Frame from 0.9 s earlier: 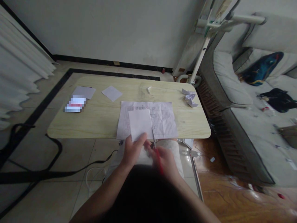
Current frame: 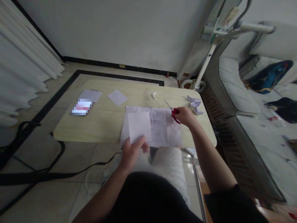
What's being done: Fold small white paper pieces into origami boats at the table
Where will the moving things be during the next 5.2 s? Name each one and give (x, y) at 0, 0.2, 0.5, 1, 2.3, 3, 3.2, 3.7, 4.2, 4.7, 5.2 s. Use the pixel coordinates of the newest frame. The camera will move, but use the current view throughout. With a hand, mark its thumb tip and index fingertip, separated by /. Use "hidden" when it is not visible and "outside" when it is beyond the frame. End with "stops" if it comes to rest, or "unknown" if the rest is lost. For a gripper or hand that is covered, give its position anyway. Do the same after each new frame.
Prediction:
small white paper sheet: (140, 127) (139, 126) (134, 125) (141, 125) (146, 131) (140, 127) (138, 126) (140, 126) (137, 126) (142, 130) (143, 131)
red-handled scissors: (174, 112) (173, 106) (173, 103) (171, 126) (167, 132) (170, 95) (170, 93) (171, 91) (160, 138) (158, 152) (158, 152)
left hand: (145, 136)/(145, 145) (144, 136)/(144, 145) (140, 133)/(141, 140) (147, 136)/(147, 142) (150, 141)/(150, 149) (144, 138)/(144, 148) (143, 136)/(141, 145) (144, 135)/(142, 145) (142, 133)/(142, 141) (146, 139)/(146, 146) (147, 140)/(146, 145)
right hand: (172, 114)/(174, 116) (173, 108)/(175, 109) (170, 105)/(172, 108) (159, 131)/(163, 128) (159, 134)/(162, 134) (166, 99)/(168, 97) (165, 96)/(167, 95) (165, 94)/(169, 93) (152, 144)/(155, 142) (148, 152)/(151, 153) (150, 150)/(151, 153)

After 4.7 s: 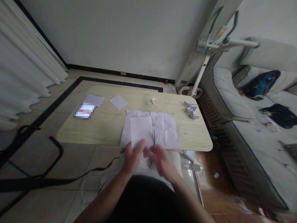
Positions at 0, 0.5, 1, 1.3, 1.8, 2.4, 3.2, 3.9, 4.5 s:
small white paper sheet: (142, 132) (143, 133) (143, 134) (143, 135) (145, 136) (144, 135) (145, 137) (145, 137) (152, 142)
red-handled scissors: (156, 152) (157, 152) (157, 152) (157, 150) (158, 148) (160, 152) (159, 149) (166, 146) (170, 143)
left hand: (145, 140)/(145, 147) (146, 141)/(145, 146) (147, 144)/(146, 146) (147, 144)/(146, 146) (148, 144)/(147, 147) (147, 144)/(146, 146) (149, 146)/(147, 147) (149, 146)/(147, 149) (153, 151)/(151, 160)
right hand: (147, 152)/(150, 153) (149, 150)/(150, 154) (149, 149)/(151, 154) (150, 148)/(150, 154) (152, 146)/(153, 152) (154, 159)/(157, 148) (156, 156)/(159, 149) (161, 149)/(164, 145) (160, 147)/(164, 146)

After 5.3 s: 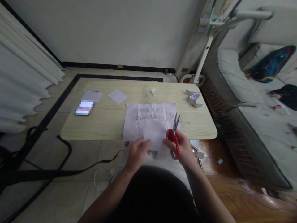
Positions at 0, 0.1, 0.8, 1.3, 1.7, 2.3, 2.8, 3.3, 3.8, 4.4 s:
small white paper sheet: (155, 136) (153, 139) (154, 145) (155, 154) (154, 155) (154, 155) (163, 154) (161, 148) (162, 154) (165, 157)
red-handled scissors: (174, 136) (173, 138) (173, 135) (174, 137) (172, 138) (172, 138) (177, 139) (182, 143) (182, 147) (183, 146)
left hand: (151, 139)/(152, 145) (152, 140)/(152, 143) (152, 142)/(150, 144) (153, 141)/(148, 148) (151, 143)/(148, 148) (151, 143)/(149, 148) (153, 145)/(154, 146) (149, 142)/(148, 140) (150, 142)/(151, 139) (151, 147)/(151, 147)
right hand: (164, 140)/(168, 139) (163, 143)/(167, 142) (164, 138)/(167, 139) (164, 141)/(167, 142) (163, 141)/(165, 141) (164, 142)/(167, 144) (168, 141)/(170, 144) (171, 146)/(175, 147) (171, 149)/(173, 149) (172, 150)/(173, 149)

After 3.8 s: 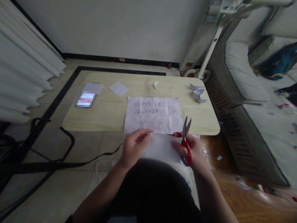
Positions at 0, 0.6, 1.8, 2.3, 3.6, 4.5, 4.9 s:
small white paper sheet: (163, 147) (166, 150) (151, 139) (140, 130) (155, 149) stops
red-handled scissors: (184, 141) (185, 140) (160, 139) (170, 117) stops
left hand: (151, 135)/(152, 133) (152, 140)/(152, 140) (152, 137)/(154, 131) (135, 129)/(136, 126) (153, 137)/(153, 137) stops
right hand: (172, 142)/(174, 143) (173, 144)/(175, 142) (153, 143)/(156, 142) (172, 120)/(172, 121) (156, 139)/(156, 139) stops

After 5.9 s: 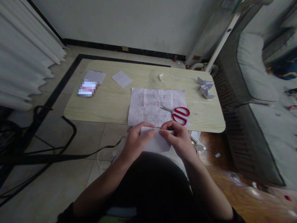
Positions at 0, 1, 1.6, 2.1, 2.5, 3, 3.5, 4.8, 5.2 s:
small white paper sheet: (156, 140) (159, 144) stops
left hand: (155, 130)/(155, 130) (157, 133)/(159, 136) (157, 134)/(159, 137) (157, 135)/(159, 138) (156, 135)/(158, 138) (156, 136)/(157, 138) (156, 137)/(158, 139) (159, 138)/(161, 139) (159, 136)/(160, 138)
right hand: (161, 131)/(162, 131) (163, 136)/(161, 135) (161, 135)/(161, 135) (162, 135)/(163, 135) (159, 135)/(159, 137) (159, 137)/(159, 139) (161, 138)/(160, 140) (165, 139)/(164, 139) (166, 138)/(164, 138)

